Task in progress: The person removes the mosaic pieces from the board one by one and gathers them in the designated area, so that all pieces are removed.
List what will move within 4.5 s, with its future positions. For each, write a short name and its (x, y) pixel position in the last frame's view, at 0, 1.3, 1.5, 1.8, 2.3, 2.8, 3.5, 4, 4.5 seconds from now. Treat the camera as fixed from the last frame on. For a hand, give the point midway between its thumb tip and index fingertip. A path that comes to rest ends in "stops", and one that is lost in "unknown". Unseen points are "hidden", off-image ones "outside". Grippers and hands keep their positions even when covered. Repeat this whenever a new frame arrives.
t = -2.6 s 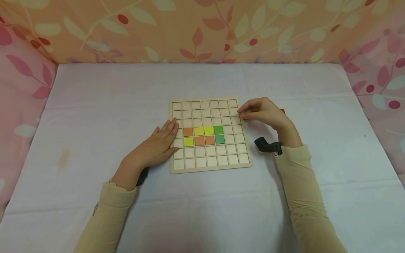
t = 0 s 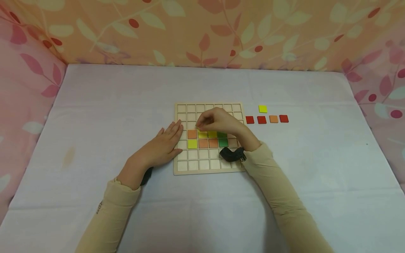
orange square tile: (192, 134) (193, 134) (193, 134) (193, 134) (193, 132) (199, 128) (209, 131) (216, 132) (223, 132)
right hand: (197, 129) (194, 132) (194, 131) (193, 132) (194, 129) (200, 125) (210, 128) (217, 129) (226, 128)

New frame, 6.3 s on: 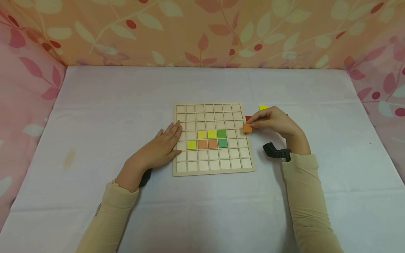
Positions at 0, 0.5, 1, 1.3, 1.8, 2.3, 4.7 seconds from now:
right hand: (250, 125) (253, 125) (257, 126) (256, 127) (255, 128) (257, 128) (222, 130)

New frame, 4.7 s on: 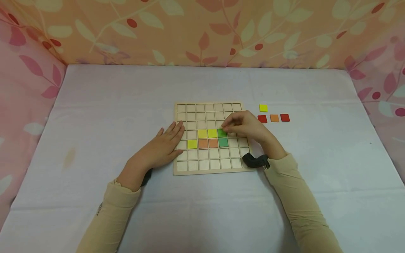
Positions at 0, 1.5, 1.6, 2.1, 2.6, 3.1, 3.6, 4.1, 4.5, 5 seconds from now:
yellow square tile: (202, 134) (202, 134) (202, 134) (203, 134) (203, 134) (204, 131) (205, 130) (207, 128) (211, 128) (215, 129)
right hand: (222, 129) (205, 132) (204, 133) (204, 134) (204, 132) (206, 129) (207, 126) (209, 125) (213, 125) (217, 126)

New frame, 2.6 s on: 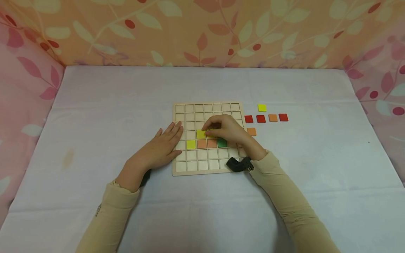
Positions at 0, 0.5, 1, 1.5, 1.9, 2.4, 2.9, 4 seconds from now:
yellow square tile: (201, 134) (203, 131) (204, 130) (206, 129) (209, 128) (213, 129) (218, 131) (226, 129)
right hand: (203, 132) (205, 129) (206, 126) (207, 125) (211, 125) (215, 126) (219, 127) (229, 125)

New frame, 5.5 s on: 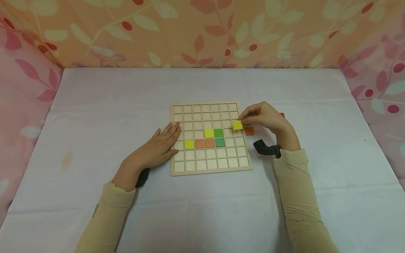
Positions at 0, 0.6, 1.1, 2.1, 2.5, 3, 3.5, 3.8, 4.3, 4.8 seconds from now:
yellow square tile: (237, 125) (240, 124) (244, 123) (254, 123) (258, 126) (261, 128) stops
right hand: (240, 121) (243, 120) (247, 119) (257, 119) (261, 121) (264, 124) stops

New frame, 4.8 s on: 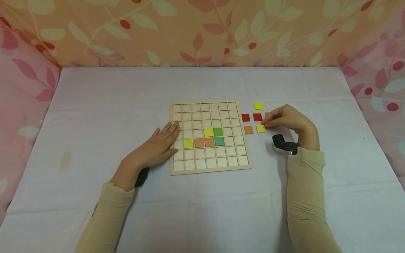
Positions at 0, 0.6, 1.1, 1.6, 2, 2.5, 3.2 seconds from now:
right hand: (264, 124) (260, 122) (253, 120) (242, 120) (233, 122) (225, 125) (216, 127)

